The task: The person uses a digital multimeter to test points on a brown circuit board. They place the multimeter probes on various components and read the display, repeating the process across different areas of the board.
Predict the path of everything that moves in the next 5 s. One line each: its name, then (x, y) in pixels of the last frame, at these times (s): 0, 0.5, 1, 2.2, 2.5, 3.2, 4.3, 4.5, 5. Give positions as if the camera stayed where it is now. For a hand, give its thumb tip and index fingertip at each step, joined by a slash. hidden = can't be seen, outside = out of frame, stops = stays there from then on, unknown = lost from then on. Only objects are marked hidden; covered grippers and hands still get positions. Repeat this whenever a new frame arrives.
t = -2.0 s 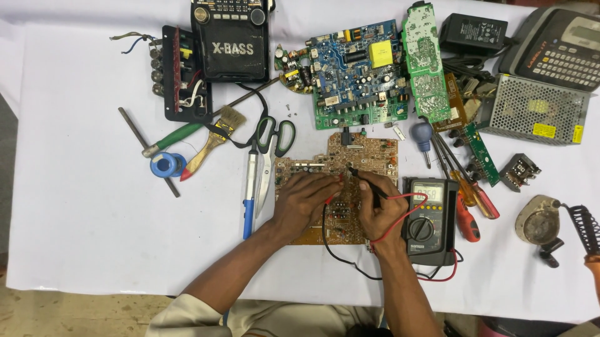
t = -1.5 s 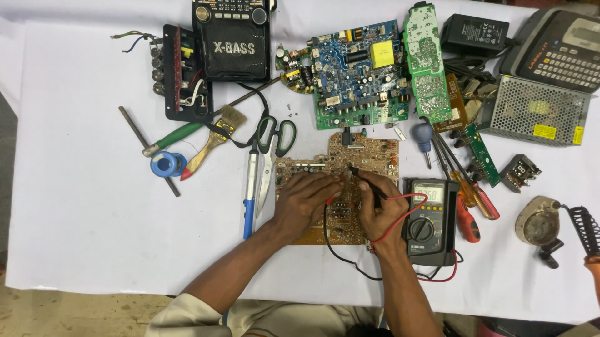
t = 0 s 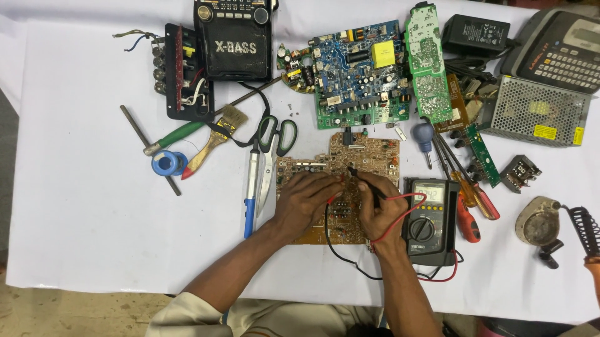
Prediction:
right hand: (362, 181)/(359, 174) (363, 180)/(359, 175) (365, 181)/(360, 175) (365, 180)/(359, 173) (362, 180)/(359, 174) (373, 179)/(368, 171) stops

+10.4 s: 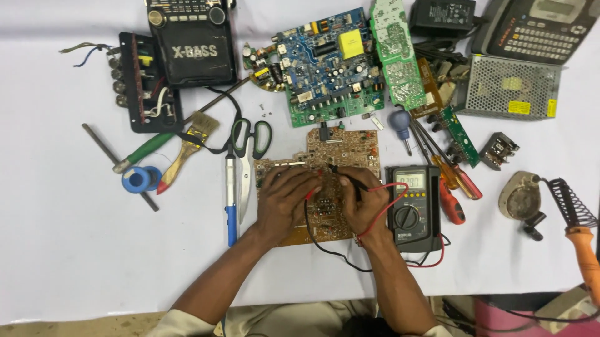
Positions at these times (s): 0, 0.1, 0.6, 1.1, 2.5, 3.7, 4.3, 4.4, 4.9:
left hand: (313, 189)/(322, 180) (315, 188)/(320, 181) (321, 187)/(325, 178) (320, 182)/(327, 173) (324, 183)/(330, 174) (320, 184)/(325, 172) (321, 184)/(325, 173) (322, 186)/(325, 173) (326, 189)/(328, 183)

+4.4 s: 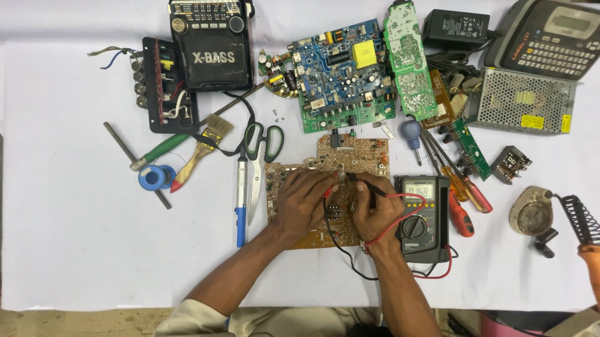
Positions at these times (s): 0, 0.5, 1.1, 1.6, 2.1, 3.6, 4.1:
red multimeter probe: (329, 192) (332, 196) (331, 195) (332, 196) (323, 197) stops
left hand: (334, 191)/(338, 179) (339, 195)/(341, 189) (339, 194)/(340, 189) (338, 193)/(339, 189) (325, 196)/(328, 187) (326, 195)/(325, 189) (323, 191)/(323, 187)

